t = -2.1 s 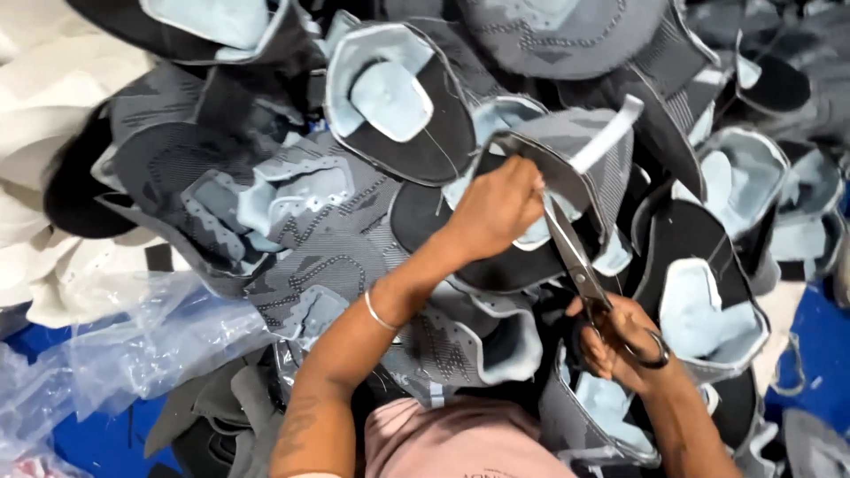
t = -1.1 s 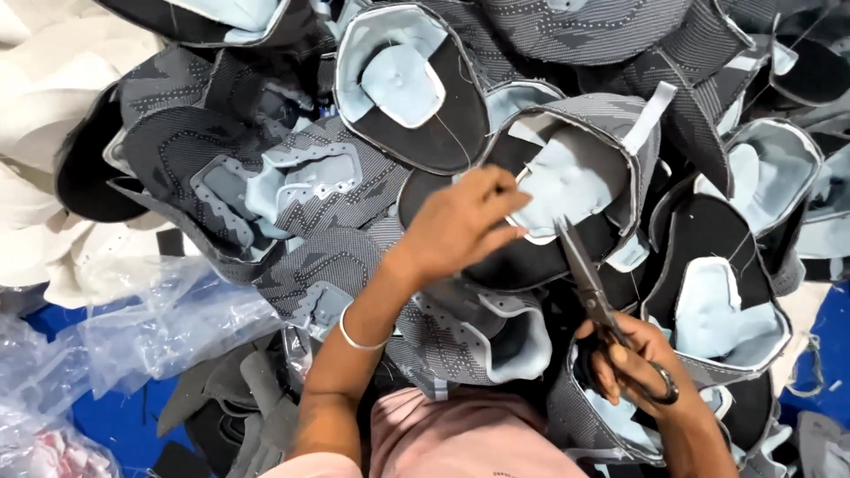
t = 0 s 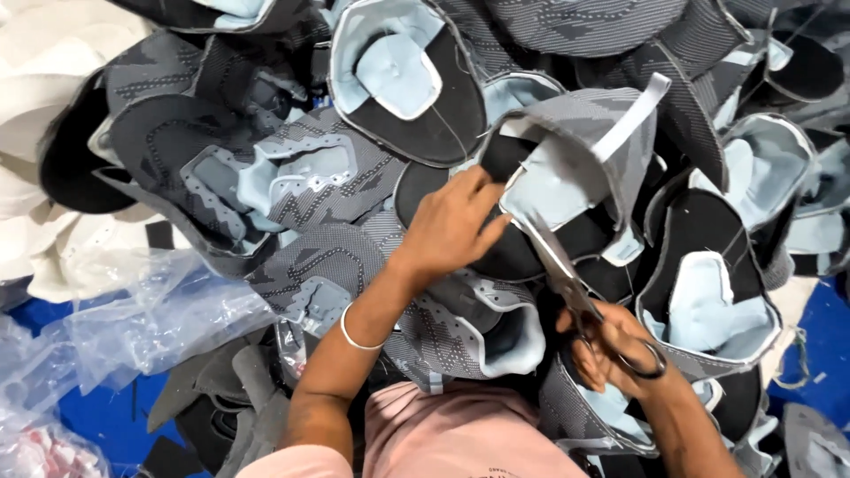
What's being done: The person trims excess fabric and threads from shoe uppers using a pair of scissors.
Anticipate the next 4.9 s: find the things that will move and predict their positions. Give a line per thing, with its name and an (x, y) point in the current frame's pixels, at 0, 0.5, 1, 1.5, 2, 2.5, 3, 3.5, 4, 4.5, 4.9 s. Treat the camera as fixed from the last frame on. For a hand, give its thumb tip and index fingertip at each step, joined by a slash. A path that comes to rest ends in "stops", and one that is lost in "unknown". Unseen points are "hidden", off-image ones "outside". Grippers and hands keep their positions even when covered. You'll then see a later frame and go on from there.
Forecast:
large metal scissors with black handles: (572, 291) (566, 284) (553, 340) (575, 343) (600, 346) (587, 331) (578, 297) (562, 308) (613, 320) (691, 306) (674, 304)
grey knit shoe upper with pale blue lining: (560, 179) (568, 183) (554, 234) (543, 208) (533, 185) (587, 159) (584, 235) (592, 239) (614, 247) (563, 222) (564, 232)
left hand: (504, 213)/(501, 187) (520, 240)/(514, 231) (486, 186)/(480, 154) unknown
right hand: (617, 323)/(565, 325) (584, 315)/(557, 315) (555, 365)/(539, 363) (621, 392)/(605, 350) (628, 429)/(593, 389) (592, 389)/(570, 350) (581, 340)/(557, 325) (579, 360)/(545, 337) (587, 367)/(589, 344) (639, 328)/(647, 315) (626, 333)/(636, 317)

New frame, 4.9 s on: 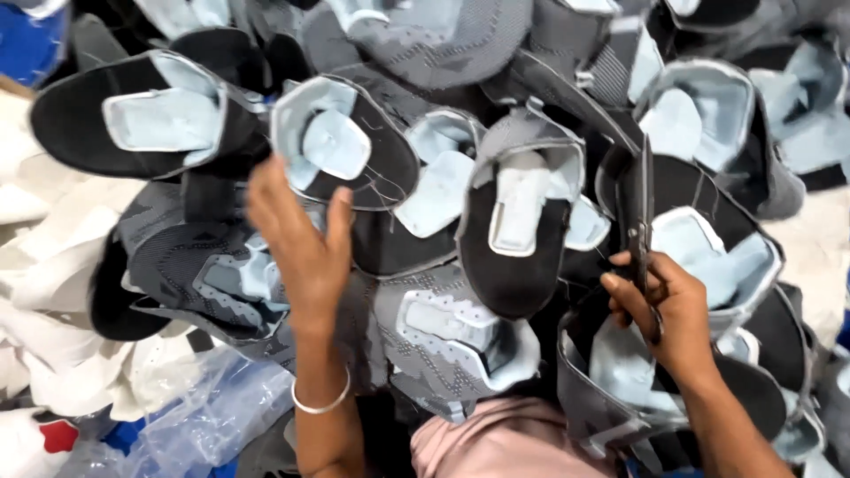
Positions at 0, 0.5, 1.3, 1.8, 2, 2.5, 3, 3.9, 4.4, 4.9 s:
large metal scissors with black handles: (643, 239) (659, 209) (581, 164) (606, 257) (607, 192) (571, 275) (547, 290) (538, 253) (547, 278) (546, 282)
grey knit shoe upper with pale blue lining: (518, 212) (496, 169) (506, 122) (551, 121) (483, 148) (475, 171) (473, 175) (491, 150) (483, 169) (470, 183)
left hand: (354, 191)/(314, 160) (442, 271)/(429, 244) (486, 228)/(423, 155) (468, 225)/(429, 156) (444, 213)/(418, 159) (479, 249)/(465, 211) (464, 228)/(455, 224) (443, 225)/(436, 223) (440, 232)/(436, 234) (400, 232)/(390, 209)
right hand: (609, 282)/(615, 264) (602, 225)/(605, 207) (535, 199)/(549, 178) (546, 245)/(561, 195) (571, 257)/(575, 231) (598, 320)/(564, 310) (586, 320)/(550, 322) (556, 283)/(538, 284) (578, 297)/(549, 307) (571, 322)/(549, 317)

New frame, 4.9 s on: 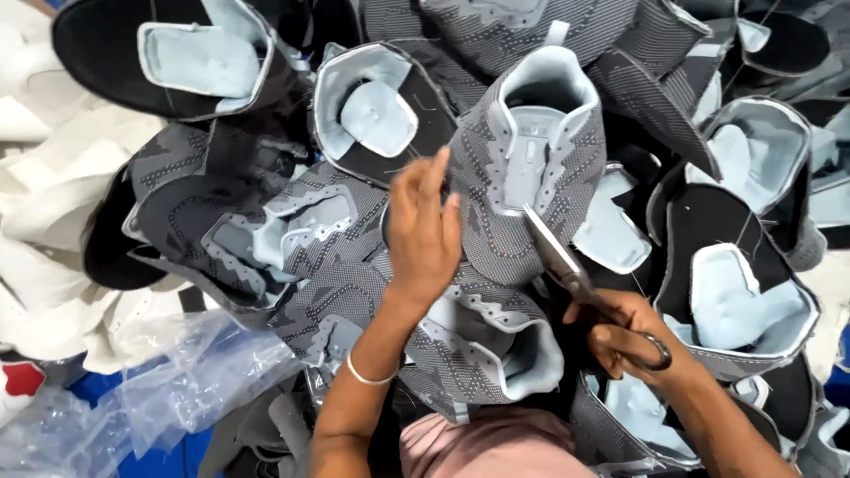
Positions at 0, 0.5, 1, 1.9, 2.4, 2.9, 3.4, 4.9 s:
large metal scissors with black handles: (579, 283) (591, 270) (594, 281) (612, 158) (628, 275) (615, 311) (606, 282) (597, 265)
grey knit shoe upper with pale blue lining: (529, 166) (544, 165) (517, 179) (554, 232) (534, 225) (563, 192) (571, 189) (560, 189)
left hand: (459, 197)/(456, 170) (522, 152)/(522, 134) (507, 164)/(510, 124) (538, 246)/(525, 229) (490, 189)/(506, 180) (465, 182)/(479, 168) (479, 212)/(493, 191) (479, 217)/(493, 189)
right hand: (599, 327)/(572, 318) (590, 308)/(575, 299) (578, 327)/(580, 306) (577, 198)/(601, 170) (646, 306)/(650, 272) (596, 331)/(638, 308) (598, 307)/(629, 283) (592, 296)/(610, 266)

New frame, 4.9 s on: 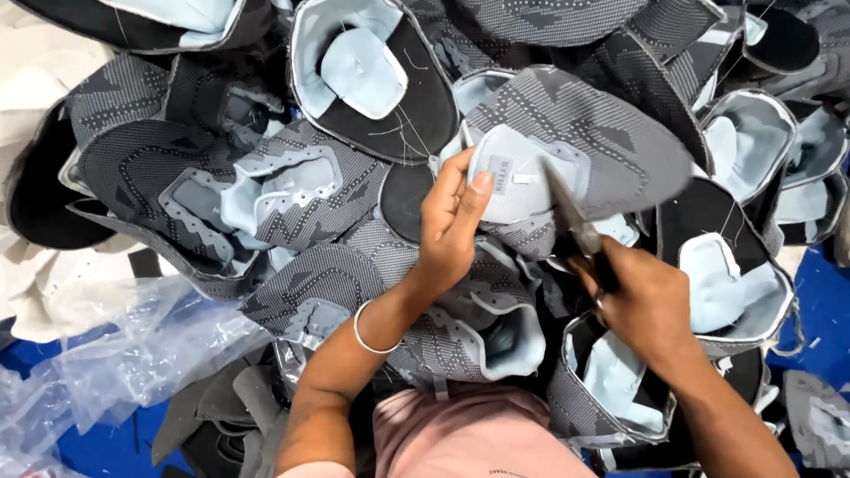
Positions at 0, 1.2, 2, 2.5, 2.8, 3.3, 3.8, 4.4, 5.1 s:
large metal scissors with black handles: (586, 238) (572, 278) (572, 271) (578, 281) (579, 276) (600, 287) (606, 272) (613, 270) (601, 257)
grey knit shoe upper with pale blue lining: (568, 157) (576, 160) (578, 157) (593, 169) (591, 167) (583, 182) (578, 191) (578, 179) (566, 177)
left hand: (481, 183)/(494, 154) (480, 185)/(492, 156) (485, 191)/(497, 160) (480, 188)/(504, 167) (482, 192)/(506, 169) (503, 206)/(515, 180) (516, 213)/(527, 190) (503, 206)/(512, 179) (504, 204)/(511, 181)
right hand: (578, 269)/(599, 240) (621, 336)/(549, 306) (650, 311)/(564, 316) (665, 320)/(566, 319) (663, 324)/(566, 317) (571, 325)/(615, 295) (593, 299)/(634, 270) (600, 293)/(630, 269) (605, 285)/(629, 265)

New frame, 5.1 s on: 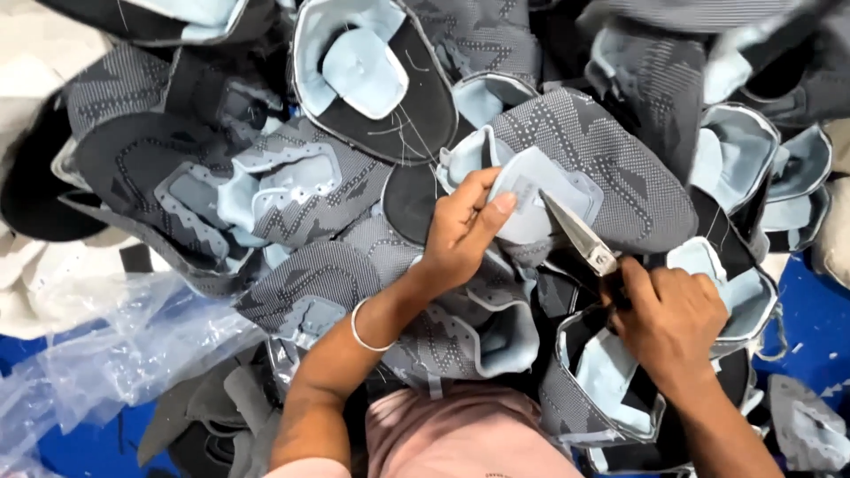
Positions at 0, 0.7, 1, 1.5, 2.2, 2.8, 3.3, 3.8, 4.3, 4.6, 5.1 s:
large metal scissors with black handles: (600, 259) (672, 256) (706, 194) (675, 177) (723, 207) (665, 274) (653, 245) (621, 244) (741, 220) (723, 191) (675, 178)
grey knit shoe upper with pale blue lining: (568, 179) (571, 173) (566, 172) (550, 174) (574, 193) (546, 165) (538, 156) (538, 159) (561, 117) (614, 206) (558, 184)
left hand: (507, 205)/(514, 182) (511, 207)/(515, 174) (504, 185)/(489, 139) (558, 248)/(527, 181) (568, 262)/(551, 189) (487, 156)/(504, 150) (472, 133)/(492, 131) (477, 140)/(495, 132) (458, 228)/(471, 148) (548, 230)/(581, 196) (443, 141)/(479, 114)
right hand: (604, 287)/(629, 267) (618, 272)/(654, 267) (620, 231)/(658, 201) (600, 225)/(621, 186) (622, 242)/(657, 216) (606, 313)/(622, 263) (619, 269)/(658, 237) (613, 275)/(636, 244) (683, 243)/(677, 230) (686, 215)/(676, 190) (612, 237)/(618, 212)

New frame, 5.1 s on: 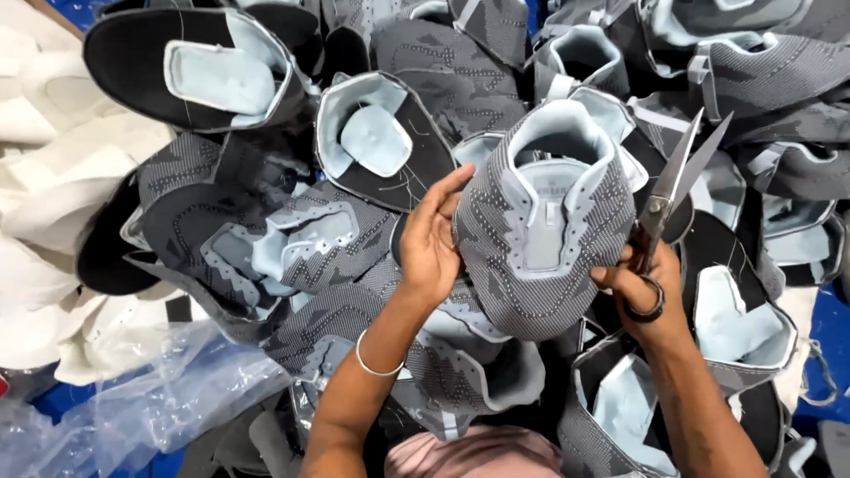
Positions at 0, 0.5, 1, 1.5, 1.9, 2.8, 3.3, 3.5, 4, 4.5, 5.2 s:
large metal scissors with black handles: (656, 211) (646, 215) (617, 225) (621, 218) (629, 219) (634, 210) (706, 188) (668, 216) (684, 185) (636, 182) (629, 202)
grey knit shoe upper with pale blue lining: (545, 223) (535, 225) (521, 237) (520, 234) (528, 238) (527, 232) (565, 162) (558, 152) (538, 174) (512, 164) (515, 174)
left hand: (435, 191)/(467, 167) (501, 216)/(458, 166) (523, 225)/(510, 217) (408, 177)/(397, 176) (460, 188)/(457, 206) (449, 186)/(458, 186) (494, 256)/(483, 206) (493, 239)/(477, 193) (510, 241)/(513, 212) (530, 244)/(505, 186) (531, 260)/(496, 189)
right hand: (605, 270)/(609, 247) (591, 275)/(589, 250) (564, 276)/(583, 269) (572, 274)/(571, 243) (585, 276)/(599, 269) (591, 273)/(589, 243) (640, 229)/(678, 221) (620, 237)/(644, 216) (640, 231)/(629, 203) (569, 234)/(586, 212) (557, 257)/(577, 225)

